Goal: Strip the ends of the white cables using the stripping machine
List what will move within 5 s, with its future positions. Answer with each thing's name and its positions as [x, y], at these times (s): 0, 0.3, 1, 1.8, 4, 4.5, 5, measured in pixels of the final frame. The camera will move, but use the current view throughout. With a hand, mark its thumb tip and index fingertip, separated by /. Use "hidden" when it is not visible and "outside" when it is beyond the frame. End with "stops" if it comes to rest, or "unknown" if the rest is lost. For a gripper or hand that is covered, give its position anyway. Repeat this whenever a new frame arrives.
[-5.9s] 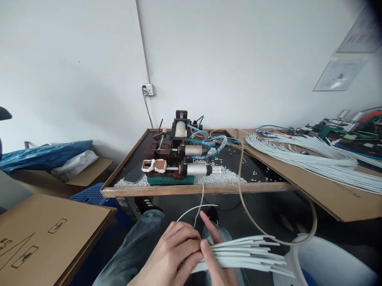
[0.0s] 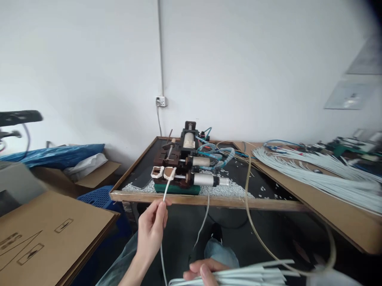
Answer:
bundle of white cables: hidden [214, 276] [213, 280] [220, 285] hidden hidden [223, 266]
single white cable: hidden hidden hidden hidden [167, 209] [165, 211] [160, 225]
left hand: [171, 201]/[174, 202] [206, 263]/[215, 266] [191, 236]/[192, 245] [194, 252]/[201, 260] [168, 179]/[172, 185] [166, 179]/[168, 186] [162, 192]/[168, 198]

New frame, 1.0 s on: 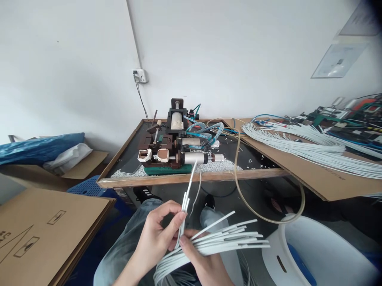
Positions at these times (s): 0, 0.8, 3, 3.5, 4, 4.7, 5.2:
bundle of white cables: [206, 246] [212, 248] hidden hidden [215, 234] [214, 227] [164, 249]
single white cable: hidden hidden [159, 192] [158, 194] [153, 207] hidden hidden
left hand: [185, 213]/[186, 220] [188, 226]/[195, 231] [157, 163]/[162, 168] [155, 163]/[159, 170] [152, 177]/[159, 181] [209, 262]/[204, 280] outside
right hand: [182, 235]/[176, 236] [188, 232]/[181, 229] unknown

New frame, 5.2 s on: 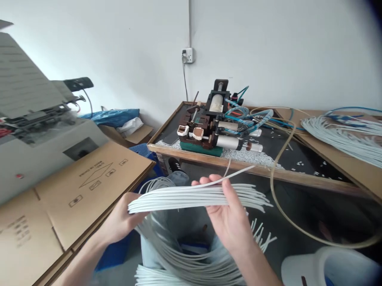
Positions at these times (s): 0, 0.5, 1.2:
bundle of white cables: [188, 197] [174, 206] [189, 193]
left hand: [150, 212]/[141, 215] [141, 221]/[143, 203] [182, 192]/[177, 204]
right hand: [223, 177]/[210, 177] [186, 189]/[175, 192] [191, 186]/[187, 181]

